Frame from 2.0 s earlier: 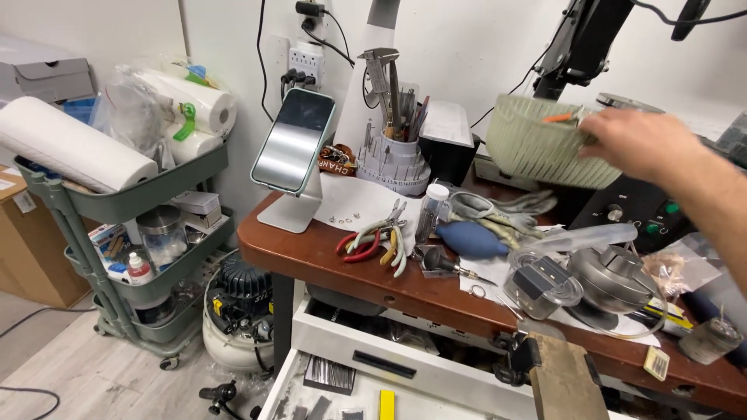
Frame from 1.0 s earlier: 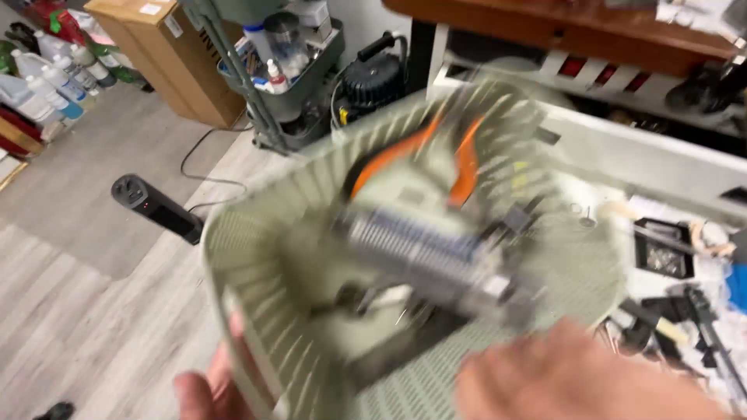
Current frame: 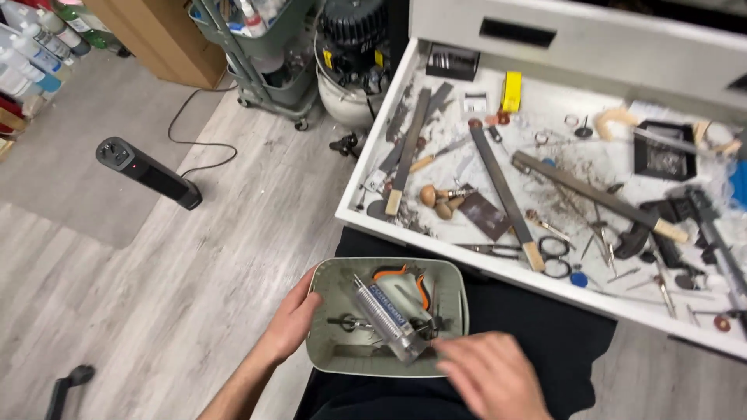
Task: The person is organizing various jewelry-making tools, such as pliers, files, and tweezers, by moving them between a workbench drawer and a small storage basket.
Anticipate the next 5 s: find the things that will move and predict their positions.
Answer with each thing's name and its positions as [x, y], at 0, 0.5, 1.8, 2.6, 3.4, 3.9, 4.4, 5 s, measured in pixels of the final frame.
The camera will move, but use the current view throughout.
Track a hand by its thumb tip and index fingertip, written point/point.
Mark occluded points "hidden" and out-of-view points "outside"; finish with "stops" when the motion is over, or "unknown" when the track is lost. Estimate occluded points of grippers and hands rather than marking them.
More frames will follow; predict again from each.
pale green plastic basket: [388, 316] [403, 329] [352, 359] stops
clear plastic tube case with label: [388, 317] [396, 327] [345, 253] hidden hidden [278, 346] stops
bunch of red, yellow and mint pliers: hidden hidden hidden outside outside [414, 80] [337, 295] [334, 306]
orange and black pliers: [405, 280] [419, 293] hidden hidden hidden [411, 297] stops
left hand: [316, 298]/[333, 263] [341, 294]/[346, 268] [369, 276]/[347, 218] outside outside [458, 118]/[429, 35] [368, 321]/[356, 295] [350, 322]/[338, 310]
right hand: [439, 366]/[439, 346] [434, 352]/[446, 333] [356, 269]/[353, 222] outside outside [460, 94]/[463, 73] [420, 309]/[435, 278] [410, 325]/[422, 270]

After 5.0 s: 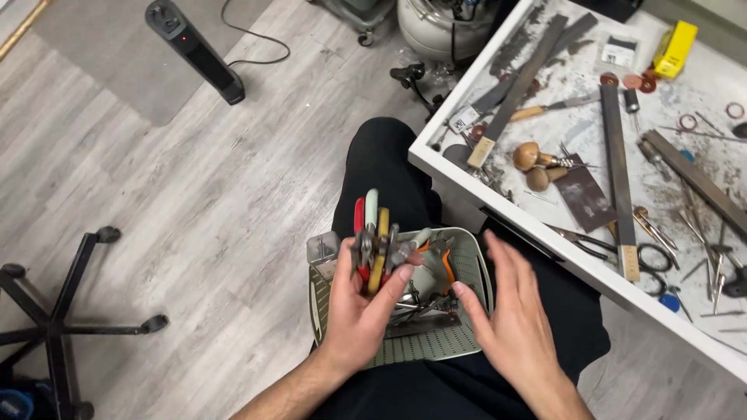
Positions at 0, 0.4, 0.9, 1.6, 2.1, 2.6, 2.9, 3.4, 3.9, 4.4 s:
pale green plastic basket: [403, 301] [403, 301] [403, 301] [403, 301] [403, 301] [392, 299] [383, 297] [370, 297] [370, 299] [390, 296]
bunch of red, yellow and mint pliers: [376, 243] [372, 229] [376, 236] [380, 244] [387, 239] [387, 239] [387, 239] [387, 239] [378, 227] [389, 234]
orange and black pliers: [438, 257] [438, 257] [438, 257] [438, 257] [438, 257] [438, 257] [438, 257] [440, 257] [474, 262] [467, 236]
left hand: [406, 269]/[394, 252] [376, 246]/[378, 222] [375, 253]/[380, 240] [386, 272]/[367, 245] [393, 331]/[337, 259] [357, 309]/[288, 265] [316, 310]/[289, 270] [330, 297]/[314, 262] [376, 288]/[371, 252] [395, 262]/[377, 227]
right hand: [460, 288]/[491, 234] [383, 272]/[388, 242] [393, 264]/[394, 239] [397, 261]/[406, 249] [444, 257]/[455, 249] [448, 265]/[447, 250] [429, 264]/[439, 247] [411, 277]/[427, 263] [443, 278]/[464, 272] [459, 252]/[478, 250]

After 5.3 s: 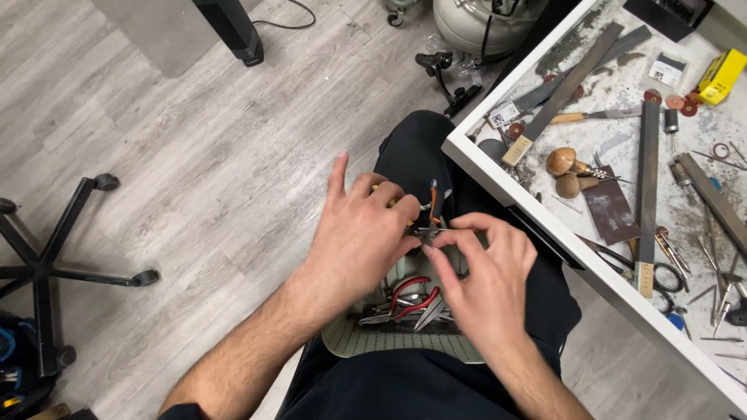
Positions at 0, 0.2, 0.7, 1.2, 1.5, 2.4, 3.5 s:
pale green plastic basket: [411, 297] [406, 302] [404, 295] [405, 292] [408, 292] [409, 298] [451, 298]
orange and black pliers: [433, 222] [421, 241] [414, 227] [414, 227] [414, 227] [414, 227] hidden
mint-handled pliers: [428, 211] [428, 211] [428, 204] [498, 252] [603, 333] [437, 228] hidden
red-handled pliers: [406, 302] [406, 302] [406, 302] [406, 302] [406, 302] [406, 302] [490, 249]
left hand: [413, 244]/[404, 218] [406, 246]/[404, 230] [387, 298]/[380, 304] [364, 326]/[375, 313] [374, 322]/[384, 331] [382, 339]/[393, 332] [492, 246]/[517, 162]
right hand: [430, 250]/[438, 246] [470, 242]/[458, 219] [426, 224]/[437, 218] [491, 272]/[505, 267] [546, 329]/[580, 342] [439, 277]/[449, 247] [506, 274]/[509, 268]

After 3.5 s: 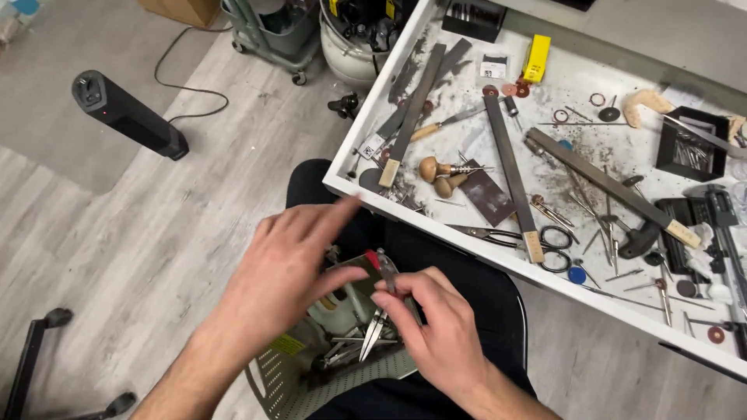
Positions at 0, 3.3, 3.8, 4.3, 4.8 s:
pale green plastic basket: [336, 338] [340, 323] [317, 298] [318, 317] [320, 324]
clear plastic tube case with label: hidden [270, 317] [260, 304] [262, 321] [258, 322]
bunch of red, yellow and mint pliers: hidden [313, 271] [288, 270] [299, 278] [289, 271]
orange and black pliers: hidden [336, 258] [323, 257] [310, 256] [298, 255]
mint-handled pliers: hidden [348, 258] [320, 253] [333, 267] [323, 251]
red-handled pliers: [388, 273] [360, 242] [334, 244] [336, 247] [334, 240]
left hand: [365, 276]/[357, 198] [239, 332]/[232, 309] unknown

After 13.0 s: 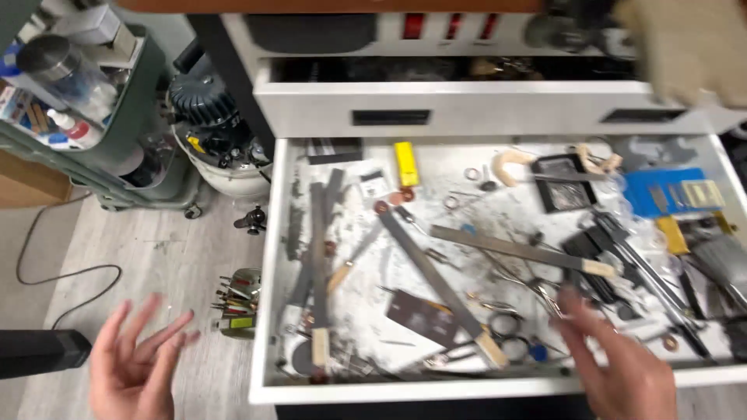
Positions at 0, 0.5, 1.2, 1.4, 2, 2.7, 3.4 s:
long dark sanding stick: [319, 274] [319, 274] [344, 263] [415, 262] [474, 246] [463, 242] [493, 239]
long dark sanding stick: [441, 287] [441, 287] [434, 303] [528, 295] [548, 245] [553, 245] [432, 222]
left hand: [167, 331]/[135, 309] [335, 285]/[311, 276] [319, 324]/[300, 323] [365, 317]/[343, 320] [397, 285]/[386, 286] [410, 302]/[392, 305] [451, 354]/[448, 337]
right hand: [552, 328]/[559, 302] [625, 387]/[631, 365] [470, 370]/[488, 367] [582, 395]/[588, 384] [597, 373]/[617, 354] [584, 369]/[581, 357] [463, 350]/[450, 328]

